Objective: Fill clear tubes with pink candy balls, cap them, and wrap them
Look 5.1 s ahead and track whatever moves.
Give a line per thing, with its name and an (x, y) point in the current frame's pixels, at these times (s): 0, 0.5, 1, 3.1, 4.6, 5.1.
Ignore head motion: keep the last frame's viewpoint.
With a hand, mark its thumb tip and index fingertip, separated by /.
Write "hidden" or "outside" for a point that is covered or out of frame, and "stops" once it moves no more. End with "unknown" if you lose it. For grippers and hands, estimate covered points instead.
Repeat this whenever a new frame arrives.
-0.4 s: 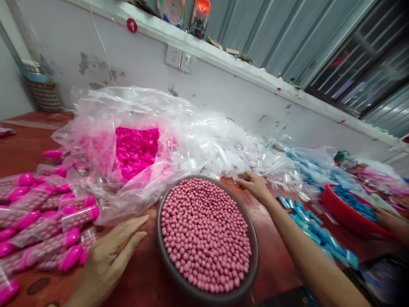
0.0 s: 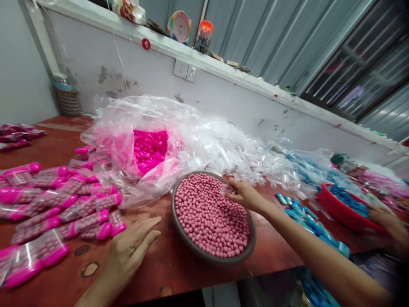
clear candy tube: (227, 189) (210, 196) (212, 196) (150, 221) (148, 204) (153, 216)
pink tube cap: hidden hidden hidden hidden (147, 192) (154, 208)
left hand: (156, 234)/(161, 219) (154, 228)/(159, 216) (209, 194)/(217, 192) (134, 215)/(139, 207) (112, 204)/(123, 197) (126, 224)/(135, 215)
right hand: (229, 193)/(227, 193) (210, 203)/(209, 204) (211, 204)/(209, 196) (209, 187)/(205, 174) (121, 200)/(114, 200) (123, 223)/(123, 220)

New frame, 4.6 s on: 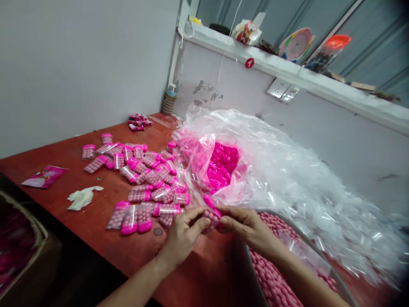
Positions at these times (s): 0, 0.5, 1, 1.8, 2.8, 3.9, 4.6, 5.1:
clear candy tube: (210, 218) (212, 236) (212, 245) (205, 239) (191, 222) stops
pink tube cap: (212, 206) (217, 229) (217, 237) (208, 225) (193, 227) stops
stack of pink printed wrappers: (45, 177) (45, 177) (45, 177) (45, 177) (45, 177) (124, 230) (137, 234) (139, 235)
left hand: (210, 218)/(215, 213) (216, 246)/(223, 240) (214, 250)/(220, 258) (206, 237)/(211, 233) (36, 201)/(44, 193) (125, 227)/(121, 216) (85, 200)/(89, 196) (132, 240)/(139, 222)
right hand: (221, 220)/(208, 212) (227, 251)/(221, 244) (224, 255)/(212, 223) (203, 252)/(209, 224) (123, 256)/(112, 239) (142, 206)/(139, 198) (142, 206)/(140, 198) (147, 250)/(148, 231)

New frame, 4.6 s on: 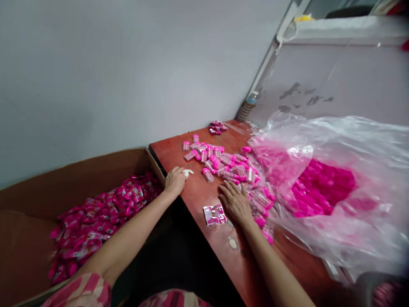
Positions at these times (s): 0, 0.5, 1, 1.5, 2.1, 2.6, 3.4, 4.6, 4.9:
clear candy tube: (268, 231) (268, 231) (268, 231) (268, 231) (268, 231) (268, 231) (266, 232) (236, 249) (234, 248)
pink tube cap: (268, 239) (268, 239) (268, 239) (268, 239) (268, 239) (268, 239) (264, 236) (235, 239) (234, 240)
stack of pink printed wrappers: (215, 215) (216, 216) (199, 202) (206, 199) (198, 201) stops
pink printed wrapper: hidden hidden hidden hidden (214, 220) (211, 222) (213, 230) (216, 220) (219, 220)
left hand: (186, 175)/(187, 173) (214, 216)/(218, 206) (199, 206)/(200, 197) (205, 207)/(206, 195) (212, 219)/(215, 223) (169, 250)/(172, 248) (218, 231)/(215, 234) (219, 214)/(216, 217) (221, 213)/(220, 218)
right hand: (222, 195)/(219, 187) (225, 230)/(226, 217) (209, 213)/(206, 197) (214, 200)/(216, 195) (222, 218)/(222, 210) (220, 220)/(220, 211) (282, 242)/(263, 221) (233, 252)/(233, 253) (231, 252)/(232, 250)

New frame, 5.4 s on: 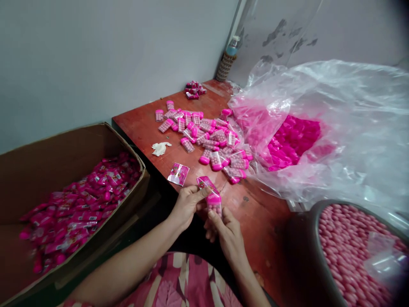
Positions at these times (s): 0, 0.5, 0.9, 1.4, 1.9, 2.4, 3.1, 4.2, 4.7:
clear candy tube: (215, 206) (215, 204) (215, 204) (215, 202) (213, 200) (203, 195) hidden hidden hidden
pink printed wrapper: hidden hidden hidden hidden hidden hidden hidden (175, 184) (182, 173)
pink-capped candy tube: hidden hidden hidden hidden hidden hidden hidden (201, 158) (197, 192)
left hand: (211, 188)/(210, 194) (219, 196)/(215, 201) (221, 197)/(219, 202) (223, 202)/(221, 206) (217, 199)/(216, 207) (209, 202)/(207, 208) (179, 177)/(182, 170) (176, 178)/(175, 185) (178, 169)/(179, 170)
right hand: (211, 211)/(211, 216) (211, 211)/(213, 217) (211, 212)/(212, 214) (212, 210)/(210, 215) (210, 207)/(209, 212) (206, 206)/(209, 204) (199, 196)/(198, 200) (204, 156)/(200, 152) (199, 194)/(197, 190)

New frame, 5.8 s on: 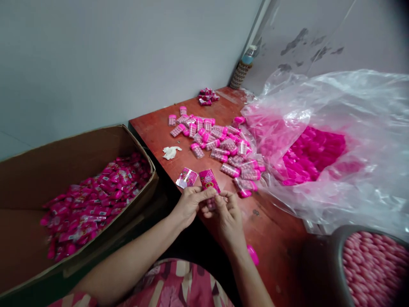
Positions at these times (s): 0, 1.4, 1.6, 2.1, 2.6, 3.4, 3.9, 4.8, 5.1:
pink-capped candy tube: (251, 255) (251, 255) (251, 255) (241, 216) (228, 203) (212, 208) (215, 206) stops
pink printed wrapper: hidden (201, 188) (197, 198) (204, 198) (198, 187) (206, 185) (213, 185) (211, 190) (210, 190)
left hand: (215, 189)/(213, 197) (197, 194)/(197, 178) (199, 199)/(201, 203) (208, 195)/(204, 201) (199, 184)/(198, 185) (206, 183)/(205, 189) (217, 193)/(214, 202) (217, 198)/(217, 207) (215, 197)/(213, 207)
right hand: (219, 197)/(220, 195) (206, 187)/(210, 178) (203, 197)/(205, 186) (242, 212)/(254, 213) (231, 208)/(233, 201) (217, 206)/(210, 208) (219, 207)/(213, 208) (219, 208)/(218, 207) (215, 210)/(217, 207)

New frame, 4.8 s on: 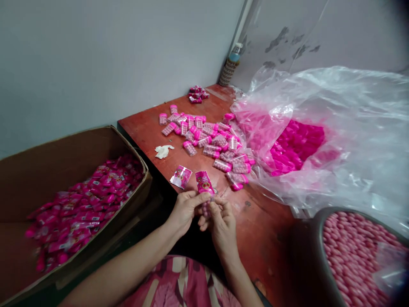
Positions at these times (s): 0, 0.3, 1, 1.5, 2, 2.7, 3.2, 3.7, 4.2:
pink-capped candy tube: (207, 200) (206, 198) (204, 196) (188, 191) (169, 186) hidden hidden hidden hidden
pink printed wrapper: (204, 185) (203, 185) (204, 192) (188, 188) (169, 183) hidden hidden hidden hidden
pink printed wrapper: hidden hidden hidden hidden hidden hidden (199, 189) (195, 191) (193, 180)
pink-capped candy tube: hidden hidden (239, 178) (239, 178) (239, 178) (239, 178) (239, 178) (237, 178) (216, 198)
left hand: (210, 193)/(210, 202) (208, 192)/(207, 201) (210, 202)/(210, 207) (211, 209)/(208, 221) (168, 191)/(175, 194) (182, 178)/(187, 173) (200, 189)/(200, 194) (200, 186)/(197, 191) (191, 175)/(191, 177)
right hand: (213, 202)/(212, 202) (209, 204)/(211, 201) (212, 209)/(212, 203) (180, 215)/(195, 189) (180, 209)/(189, 176) (196, 191)/(194, 184) (201, 187)/(202, 180) (233, 173)/(244, 177) (217, 207)/(214, 207)

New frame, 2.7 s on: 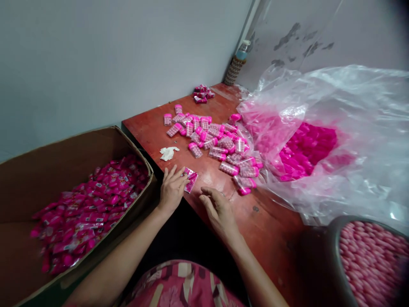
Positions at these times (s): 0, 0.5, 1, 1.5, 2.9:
pink printed wrapper: hidden (207, 195) (203, 196) (199, 184) (211, 184)
pink-capped candy tube: (247, 182) (247, 182) (245, 182) (224, 204) (218, 205)
left hand: (188, 181)/(193, 176) (208, 195)/(208, 200) (208, 192)/(204, 196) (198, 178)/(197, 180) (214, 185)/(212, 192)
right hand: (203, 196)/(200, 188) (209, 193)/(209, 184) (241, 176)/(252, 181) (227, 215)/(223, 213) (217, 212)/(213, 214)

